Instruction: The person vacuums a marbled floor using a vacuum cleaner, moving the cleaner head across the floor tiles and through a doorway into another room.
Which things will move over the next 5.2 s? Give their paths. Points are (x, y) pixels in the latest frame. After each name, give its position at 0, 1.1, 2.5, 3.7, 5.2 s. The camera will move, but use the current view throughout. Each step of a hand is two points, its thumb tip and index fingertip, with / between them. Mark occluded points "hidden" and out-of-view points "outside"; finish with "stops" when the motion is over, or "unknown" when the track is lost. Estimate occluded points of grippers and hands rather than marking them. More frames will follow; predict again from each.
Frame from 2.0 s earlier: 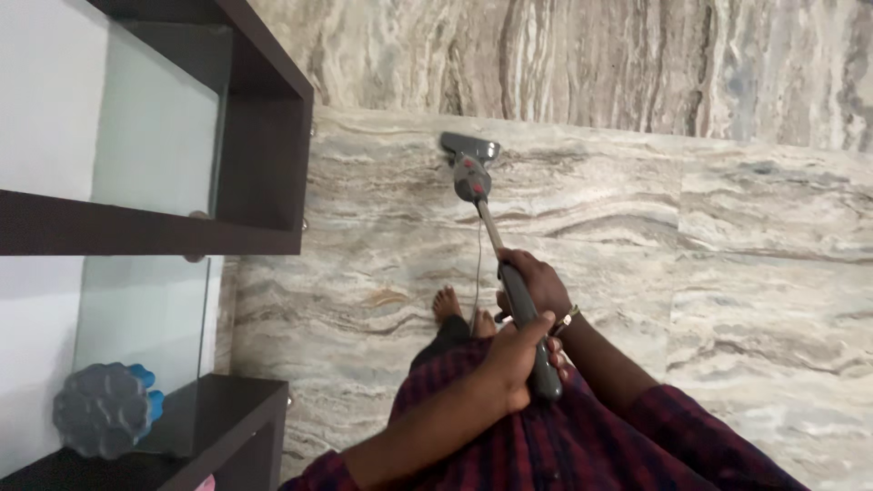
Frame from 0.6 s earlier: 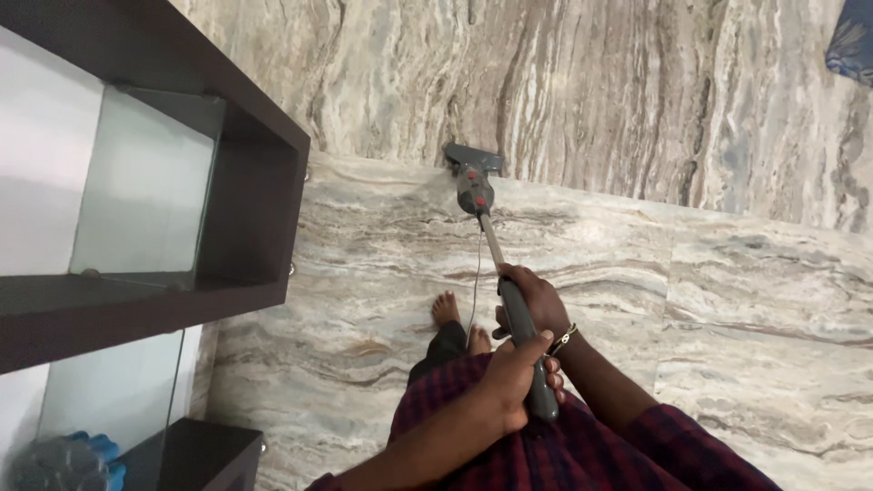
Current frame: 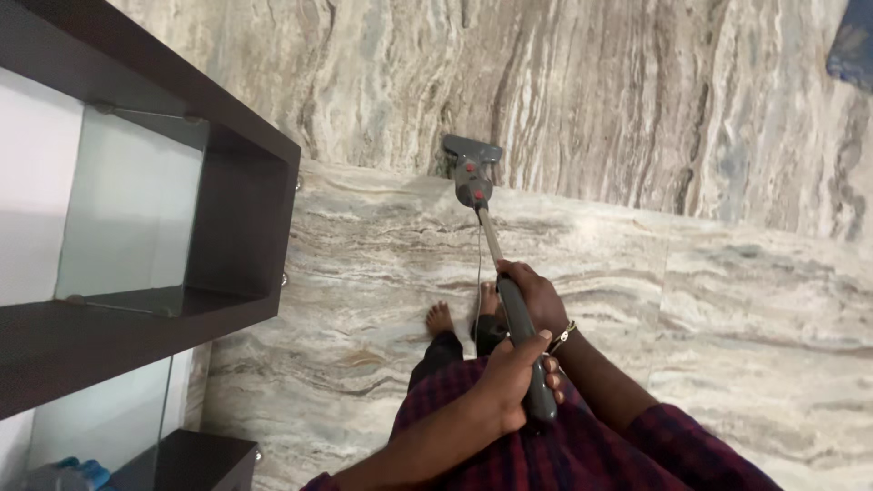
gray stick vacuum cleaner: (506, 286) (529, 211) (543, 101) (558, 1) outside
left hand: (548, 335)/(542, 348) (574, 250)/(567, 265) (590, 127)/(584, 146) (599, 18)/(592, 40) outside
right hand: (498, 298)/(498, 263) (521, 235)/(519, 191) (537, 131)/(535, 88) (548, 36)/outside outside

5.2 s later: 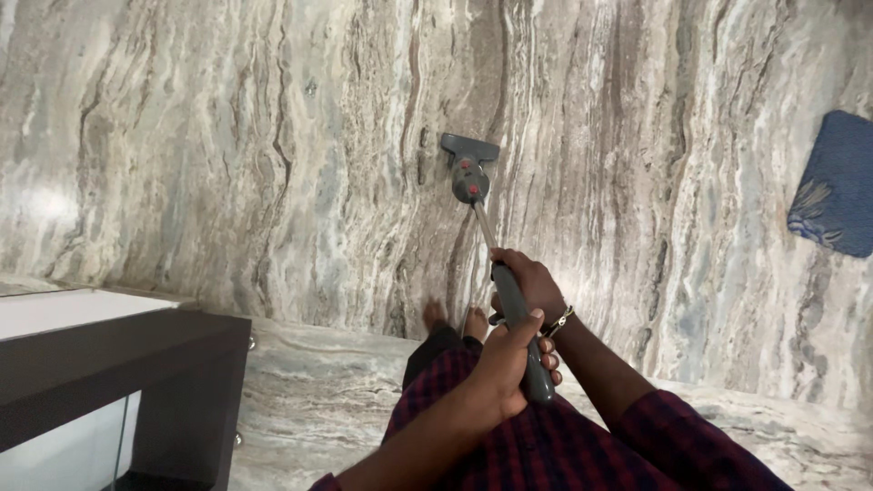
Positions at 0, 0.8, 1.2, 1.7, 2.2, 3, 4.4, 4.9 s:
gray stick vacuum cleaner: (502, 274) (508, 200) (529, 163) (540, 114) (545, 72) outside outside outside
left hand: (539, 312)/(537, 329) (546, 232)/(544, 253) (569, 189)/(567, 208) (582, 137)/(578, 159) (586, 93)/(583, 116) (631, 5)/(626, 27) outside outside
right hand: (496, 297)/(493, 253) (500, 226)/(502, 183) (521, 192)/(521, 147) (534, 144)/(532, 100) (536, 104)/(536, 60) (573, 39)/outside outside outside

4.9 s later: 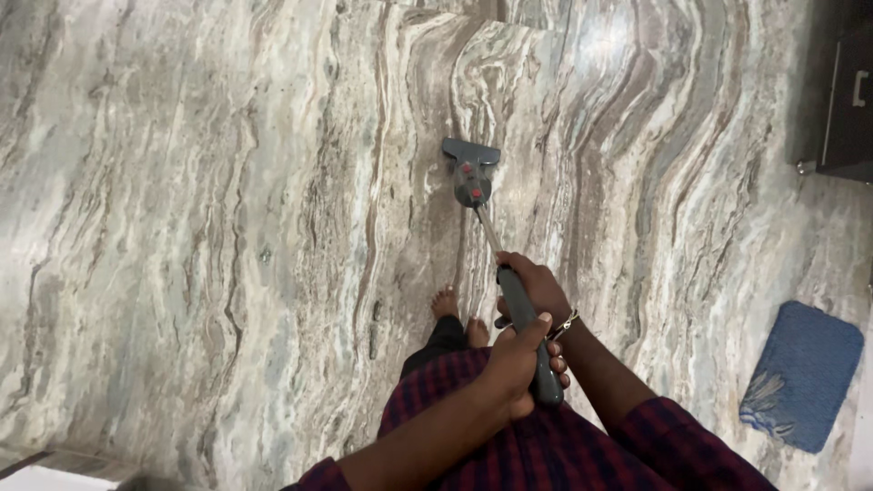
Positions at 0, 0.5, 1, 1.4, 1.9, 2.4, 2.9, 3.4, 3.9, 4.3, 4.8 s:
gray stick vacuum cleaner: (506, 277) (510, 234) (542, 183) (553, 147) (556, 101) (581, 51) (595, 3) outside outside outside outside
left hand: (547, 315)/(545, 332) (549, 270)/(546, 287) (588, 210)/(586, 228) (598, 172)/(596, 191) (601, 121)/(596, 140) (630, 64)/(626, 84) (645, 15)/(642, 36) outside outside outside outside
right hand: (500, 300)/(499, 256) (501, 260)/(503, 215) (536, 209)/(532, 167) (544, 175)/(541, 134) (547, 128)/(544, 92) (572, 85)/(568, 43) (586, 36)/outside outside outside outside outside

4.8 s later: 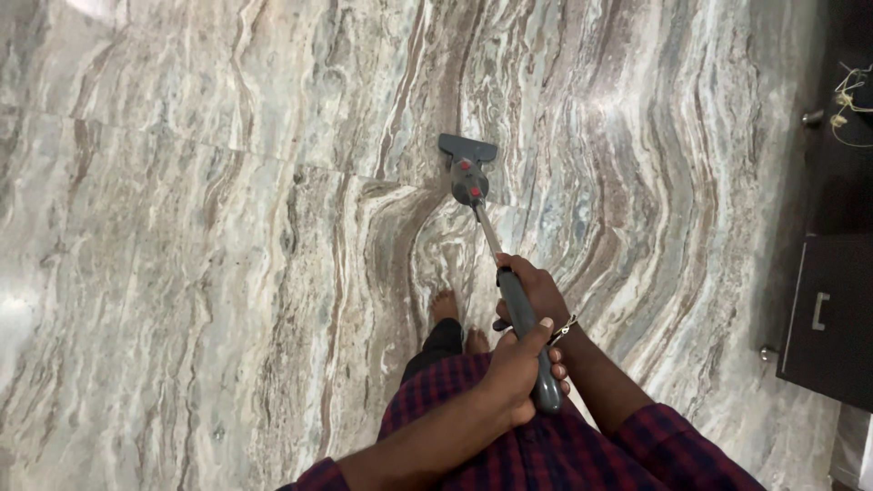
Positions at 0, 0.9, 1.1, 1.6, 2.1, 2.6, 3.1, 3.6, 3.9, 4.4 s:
gray stick vacuum cleaner: (507, 280) (526, 199) (528, 183) (527, 129) (545, 80) (563, 31) outside outside outside outside
left hand: (547, 322)/(542, 336) (566, 233)/(562, 250) (568, 215)/(564, 230) (569, 156)/(563, 175) (591, 104)/(584, 124) (606, 49)/(602, 71) (607, 1)/(601, 23) outside outside outside
right hand: (499, 303)/(498, 259) (516, 226)/(516, 183) (518, 208)/(517, 164) (517, 158)/(518, 113) (537, 112)/(535, 70) (555, 65)/(553, 24) (554, 17)/outside outside outside outside

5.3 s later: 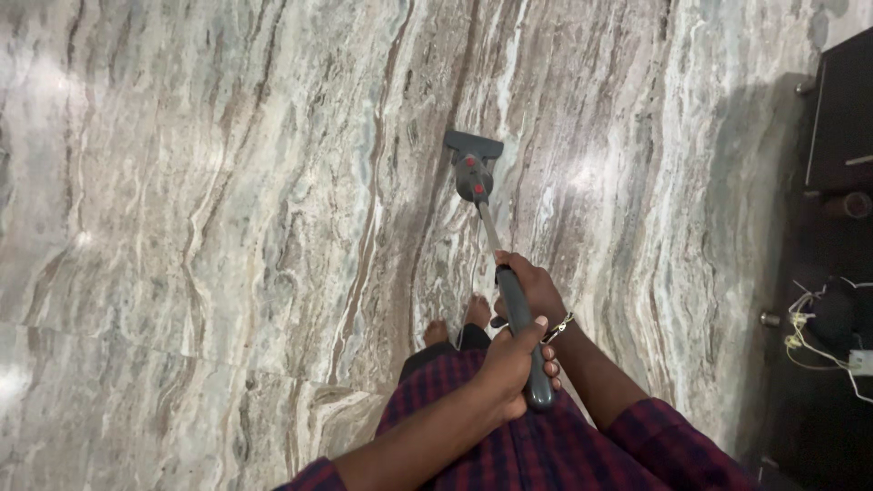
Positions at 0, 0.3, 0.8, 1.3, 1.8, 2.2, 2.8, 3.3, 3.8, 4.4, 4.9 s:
gray stick vacuum cleaner: (506, 277) (515, 249) (512, 195) (529, 158) (548, 120) (548, 81) (557, 22) outside outside outside outside
left hand: (542, 321)/(537, 333) (553, 289)/(548, 304) (549, 231)/(545, 248) (567, 189)/(562, 207) (590, 147)/(586, 167) (591, 106)/(585, 125) (598, 44)/(593, 64) outside/(628, 6) outside outside outside
right hand: (499, 300)/(498, 257) (506, 273)/(506, 228) (501, 222)/(503, 178) (521, 185)/(520, 143) (542, 149)/(539, 108) (542, 110)/(539, 68) (545, 53)/(547, 14) (574, 12)/outside outside outside outside

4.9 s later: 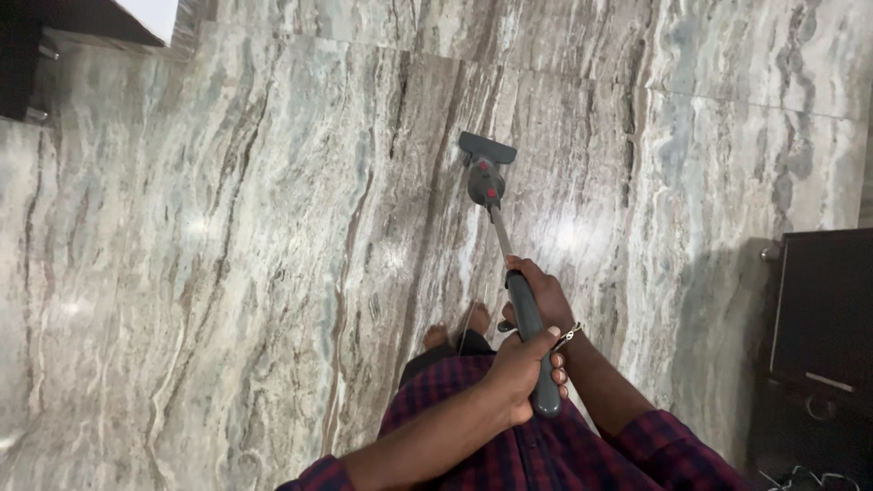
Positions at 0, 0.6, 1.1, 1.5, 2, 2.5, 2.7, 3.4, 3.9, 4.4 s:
gray stick vacuum cleaner: (517, 282) (521, 223) (527, 174) (556, 139) (572, 94) (573, 43) (578, 27) outside outside outside
left hand: (557, 330)/(555, 342) (560, 267)/(555, 280) (564, 216)/(559, 229) (599, 175)/(594, 187) (614, 127)/(610, 138) (611, 72)/(606, 87) (616, 56)/(612, 69) outside/(673, 8) outside outside
right hand: (506, 304)/(510, 259) (508, 247)/(513, 208) (517, 201)/(522, 161) (542, 167)/(545, 127) (558, 124)/(563, 80) (558, 74)/(565, 35) (562, 61)/(572, 18) (616, 7)/outside outside outside

